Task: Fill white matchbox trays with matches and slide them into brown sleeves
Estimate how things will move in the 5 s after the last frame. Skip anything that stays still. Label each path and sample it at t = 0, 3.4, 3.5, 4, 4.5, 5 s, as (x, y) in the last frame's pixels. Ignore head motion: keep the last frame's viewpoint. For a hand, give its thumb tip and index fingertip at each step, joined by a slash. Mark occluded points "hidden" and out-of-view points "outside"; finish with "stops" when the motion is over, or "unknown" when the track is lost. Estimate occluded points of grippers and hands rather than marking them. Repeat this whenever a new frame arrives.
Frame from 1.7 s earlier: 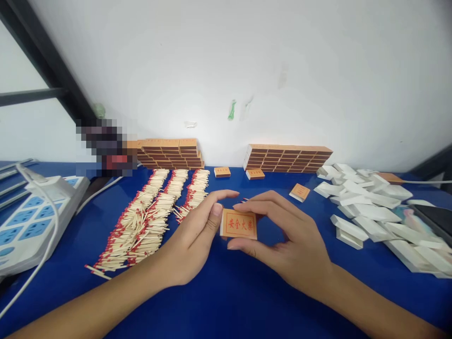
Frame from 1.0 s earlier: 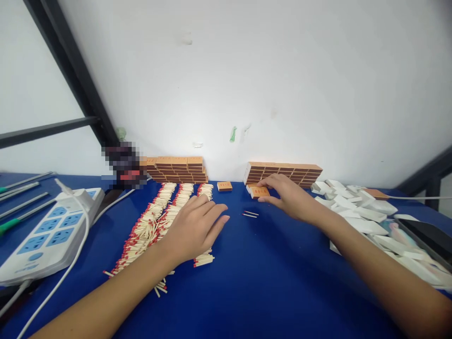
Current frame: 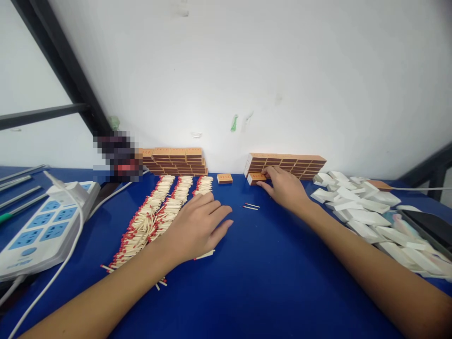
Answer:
white matchbox tray: (343, 231) (343, 231) (343, 231) (343, 231) (343, 230) (275, 216)
white matchbox tray: (342, 242) (342, 242) (342, 242) (342, 242) (342, 242) (298, 218)
right hand: (260, 181)/(262, 177) (283, 192)/(289, 194) (285, 190)/(291, 192) (309, 193)/(316, 194) (337, 232)/(340, 221) (276, 223)/(276, 211)

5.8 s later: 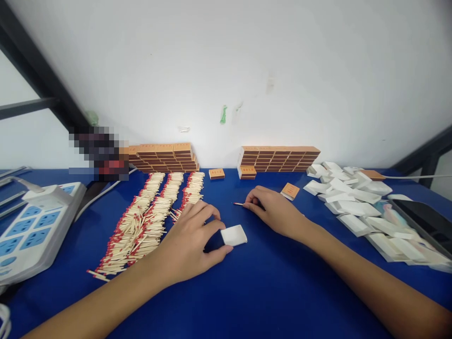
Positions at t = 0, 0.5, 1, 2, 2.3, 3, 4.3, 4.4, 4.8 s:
white matchbox tray: (234, 235) (231, 233) (204, 197) (211, 207) (216, 216) (212, 204) stops
pair of red-tipped matches: (241, 204) (229, 231) hidden hidden hidden hidden hidden hidden hidden
pinch of red-tipped matches: hidden hidden hidden (209, 230) (216, 219) hidden hidden hidden hidden
left hand: (229, 246)/(225, 234) (224, 243)/(222, 231) (201, 207)/(196, 197) (205, 216)/(202, 205) (210, 224)/(211, 212) (206, 214)/(202, 205) stops
right hand: (245, 202)/(248, 207) (240, 231)/(240, 235) (226, 225)/(225, 227) (215, 229)/(218, 231) (223, 215)/(224, 216) (201, 254)/(203, 256) (207, 252)/(211, 254) (204, 252)/(206, 254) (200, 251)/(198, 253)

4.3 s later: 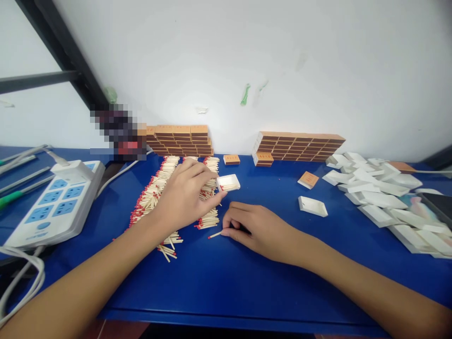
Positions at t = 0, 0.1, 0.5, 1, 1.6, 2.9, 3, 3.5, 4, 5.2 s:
white matchbox tray: (229, 183) (230, 183) (230, 183) (230, 184) (235, 193) (229, 189) (229, 189) (231, 194) (230, 184) (228, 184)
pinch of red-tipped matches: (215, 234) (210, 233) (208, 232) (210, 232) (210, 232) (210, 232) (211, 234) (230, 197) hidden hidden
pinch of red-tipped matches: hidden hidden hidden (208, 228) (234, 194) hidden hidden hidden hidden hidden
left hand: (225, 190)/(219, 181) (225, 191)/(219, 182) (226, 191)/(220, 181) (226, 192)/(220, 182) (232, 203)/(229, 188) (226, 196)/(221, 184) (225, 196)/(221, 185) (226, 202)/(224, 189) (226, 193)/(222, 181) (223, 192)/(219, 180)
right hand: (224, 229)/(229, 232) (221, 229)/(224, 231) (218, 228)/(216, 230) (219, 229)/(219, 231) (243, 193)/(242, 194) (221, 229)/(222, 226) (219, 233)/(220, 229) (237, 202)/(238, 204) (229, 212)/(225, 210) (215, 226)/(220, 226)

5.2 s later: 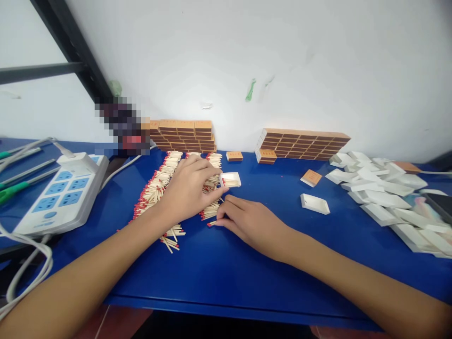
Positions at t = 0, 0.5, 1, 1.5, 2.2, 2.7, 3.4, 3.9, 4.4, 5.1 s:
white matchbox tray: (231, 180) (239, 186) (230, 175) (230, 175) (231, 177) (231, 178) (236, 186) (231, 176) stops
pinch of red-tipped matches: (213, 223) (238, 184) hidden hidden hidden hidden hidden hidden hidden hidden
pinch of red-tipped matches: hidden hidden hidden (210, 220) (210, 222) (216, 226) (236, 187) hidden hidden hidden
red-tipped match: hidden hidden hidden hidden hidden hidden hidden hidden (221, 217) (232, 199)
left hand: (226, 187)/(222, 176) (236, 195)/(233, 180) (227, 182)/(221, 173) (227, 183)/(221, 174) (228, 185)/(222, 175) (227, 186)/(222, 175) (233, 195)/(231, 179) (227, 184)/(221, 172) stops
right hand: (217, 220)/(222, 220) (244, 183)/(244, 185) (219, 221)/(213, 218) (219, 220)/(214, 218) (220, 221)/(219, 222) (222, 220)/(226, 223) (242, 192)/(241, 193) (220, 218)/(218, 216) (231, 215)/(232, 219) (241, 201)/(244, 205)

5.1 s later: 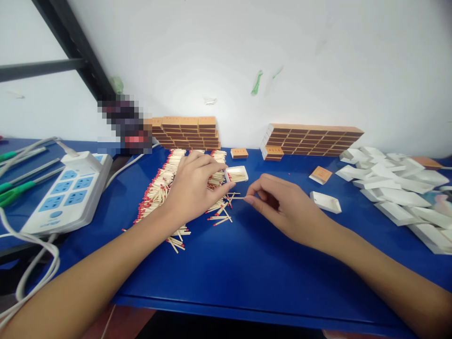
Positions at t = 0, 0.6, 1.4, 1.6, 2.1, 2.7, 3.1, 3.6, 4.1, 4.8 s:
white matchbox tray: (237, 174) (237, 175) (246, 187) (245, 185) (237, 172) (236, 172) (235, 175) (237, 176) (240, 183) (249, 194)
pinch of red-tipped matches: (219, 218) (221, 218) (249, 186) hidden hidden hidden hidden hidden hidden hidden
pinch of red-tipped matches: hidden hidden hidden hidden (232, 196) (236, 204) (244, 200) (239, 206) (251, 194) (250, 193)
left hand: (234, 183)/(227, 170) (234, 183)/(228, 172) (242, 197)/(241, 179) (242, 195)/(239, 178) (232, 180)/(227, 167) (232, 181)/(226, 168) (232, 184)/(227, 170) (232, 184)/(228, 172) (238, 192)/(234, 177) (245, 203)/(246, 187)
right hand: (248, 199)/(251, 204) (233, 222)/(235, 221) (260, 183)/(260, 188) (258, 187)/(256, 184) (242, 195)/(242, 196) (244, 199)/(242, 202) (256, 195)/(258, 202) (247, 202)/(249, 206) (264, 189)/(264, 194) (257, 191)/(251, 188)

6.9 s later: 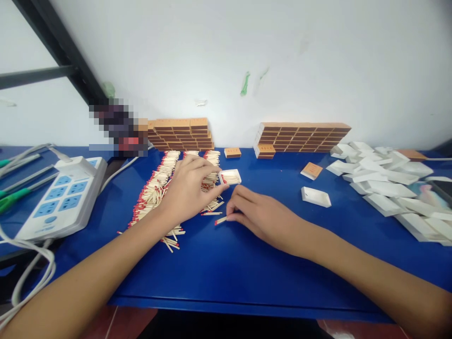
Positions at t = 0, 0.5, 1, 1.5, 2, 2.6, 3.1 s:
white matchbox tray: (230, 177) (233, 176) (231, 173) (239, 188) (239, 187) (239, 189) (230, 173)
pair of red-tipped matches: (221, 220) (234, 176) hidden hidden hidden hidden hidden
pinch of red-tipped matches: (211, 214) (211, 214) (212, 218) (240, 184) (238, 186) (239, 188) hidden
left hand: (228, 185)/(222, 173) (231, 186)/(227, 173) (228, 182)/(222, 170) (235, 197)/(233, 182) (235, 196)/(233, 182) (236, 198)/(234, 183) (227, 182)/(221, 170)
right hand: (229, 213)/(232, 215) (245, 185)/(243, 187) (222, 214)/(224, 217) (250, 180)/(250, 183) (246, 184)/(243, 188) (247, 185)/(248, 188) (229, 204)/(227, 202)

